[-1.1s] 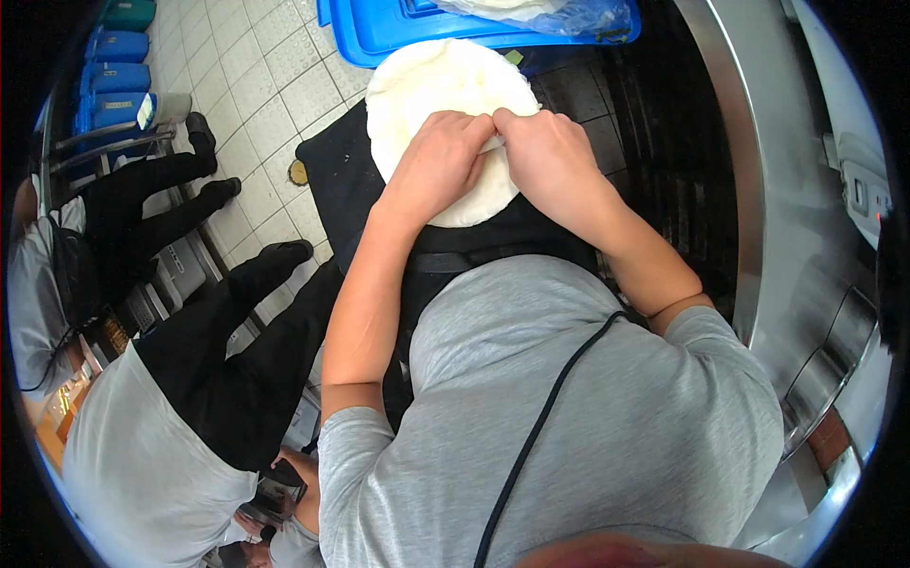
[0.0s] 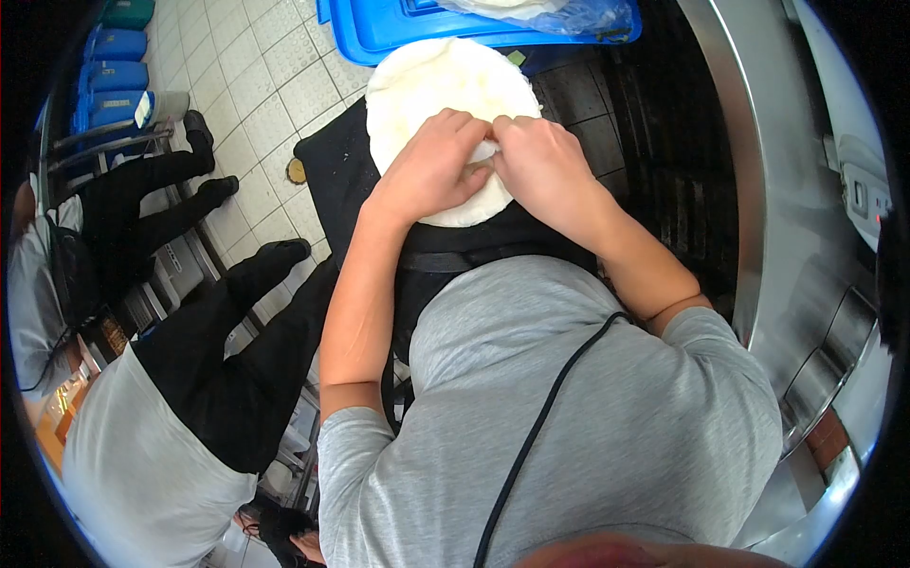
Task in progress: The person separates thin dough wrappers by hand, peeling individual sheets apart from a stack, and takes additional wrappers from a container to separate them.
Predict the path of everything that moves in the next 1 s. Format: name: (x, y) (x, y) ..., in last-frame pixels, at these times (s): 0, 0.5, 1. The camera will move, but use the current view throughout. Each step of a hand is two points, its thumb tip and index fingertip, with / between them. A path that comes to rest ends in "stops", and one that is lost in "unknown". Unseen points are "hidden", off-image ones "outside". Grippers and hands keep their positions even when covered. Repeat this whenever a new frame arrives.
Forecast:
left hand: (480, 159)/(487, 139) (458, 161)/(478, 147) (455, 159)/(481, 136)
right hand: (507, 153)/(505, 144) (512, 162)/(506, 160) (505, 173)/(497, 162)

